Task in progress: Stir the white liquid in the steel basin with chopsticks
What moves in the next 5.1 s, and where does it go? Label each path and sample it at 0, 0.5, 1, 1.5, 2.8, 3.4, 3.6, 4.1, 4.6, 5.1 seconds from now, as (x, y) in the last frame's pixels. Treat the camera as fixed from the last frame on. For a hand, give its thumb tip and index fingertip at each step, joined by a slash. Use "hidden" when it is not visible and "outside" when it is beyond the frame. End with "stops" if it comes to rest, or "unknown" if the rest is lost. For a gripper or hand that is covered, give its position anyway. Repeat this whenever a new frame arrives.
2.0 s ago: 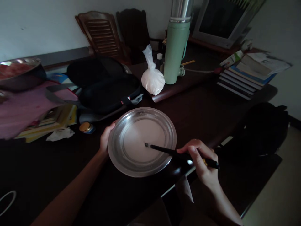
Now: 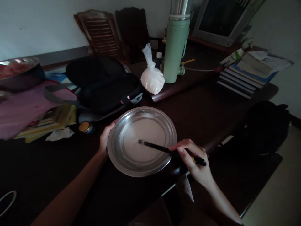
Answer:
pair of black chopsticks: (170, 151) (179, 149) (180, 156) (169, 151) (181, 153) (169, 148) (182, 154) (170, 152) (177, 148) (183, 154)
right hand: (183, 149)/(175, 152) (187, 147)/(180, 150) (187, 147)/(179, 152) (181, 149)/(174, 152) (187, 146)/(180, 150) (181, 148)/(175, 151) (188, 146)/(180, 151) (182, 150)/(174, 153) (186, 148)/(179, 150) (188, 147)/(180, 151)

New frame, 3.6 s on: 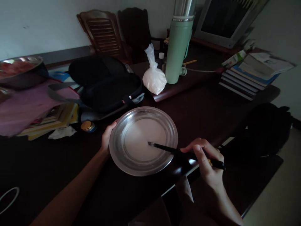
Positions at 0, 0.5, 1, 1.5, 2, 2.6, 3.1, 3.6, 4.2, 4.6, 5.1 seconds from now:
pair of black chopsticks: (183, 154) (171, 152) (178, 148) (184, 154) (172, 154) (182, 149) (177, 156) (168, 151) (181, 152) (179, 154) (169, 153)
right hand: (189, 146)/(181, 150) (183, 150)/(176, 152) (187, 147)/(180, 149) (190, 146)/(182, 150) (183, 149)/(176, 153) (188, 145)/(181, 148) (185, 148)/(177, 152) (181, 150)/(174, 153) (187, 146)/(179, 149) (186, 147)/(178, 151) (180, 151)/(173, 154)

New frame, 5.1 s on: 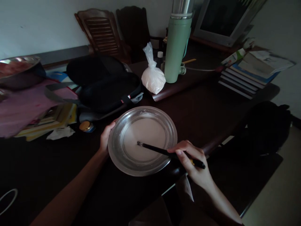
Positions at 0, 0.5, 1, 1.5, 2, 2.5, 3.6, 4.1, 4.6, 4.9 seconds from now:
pair of black chopsticks: (168, 153) (176, 146) (183, 153) (171, 153) (175, 146) (182, 153) (179, 148) (180, 154) (171, 151) (179, 155)
right hand: (179, 151)/(172, 154) (186, 146)/(179, 148) (188, 145)/(181, 149) (182, 148)/(175, 152) (184, 147)/(177, 148) (188, 146)/(180, 150) (187, 145)/(179, 148) (188, 146)/(180, 151) (182, 148)/(176, 152) (187, 147)/(180, 152)

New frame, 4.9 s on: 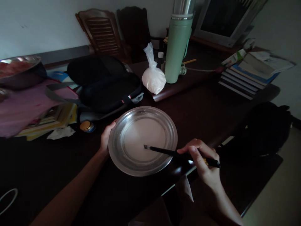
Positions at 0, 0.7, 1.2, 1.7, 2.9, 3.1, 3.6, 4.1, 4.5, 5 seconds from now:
pair of black chopsticks: (179, 155) (180, 150) (178, 153) (171, 148) (176, 147) (177, 155) (172, 147) (183, 149) (183, 150) (179, 155)

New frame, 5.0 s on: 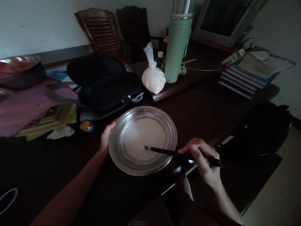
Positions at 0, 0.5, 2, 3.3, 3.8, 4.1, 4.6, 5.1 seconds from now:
pair of black chopsticks: (179, 154) (171, 149) (174, 152) (172, 149) (177, 148) (171, 150) (177, 148) (180, 150)
right hand: (189, 146)/(181, 151) (184, 147)/(177, 150) (185, 147)/(178, 151) (183, 148)/(176, 151) (186, 146)/(179, 149) (182, 148)/(176, 151) (186, 146)/(179, 149) (188, 146)/(181, 148)

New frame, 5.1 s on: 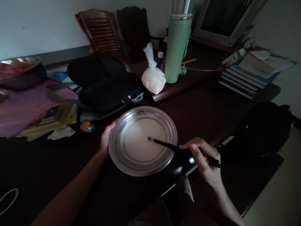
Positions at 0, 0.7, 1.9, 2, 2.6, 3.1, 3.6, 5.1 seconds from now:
pair of black chopsticks: (181, 151) (175, 148) (172, 155) (174, 150) (181, 154) (174, 154) (172, 151) (178, 156)
right hand: (188, 146)/(181, 149) (184, 147)/(178, 149) (183, 150)/(177, 154) (184, 149)/(177, 152) (188, 148)/(181, 151) (185, 149)/(177, 153) (184, 149)/(177, 152) (187, 149)/(179, 153)

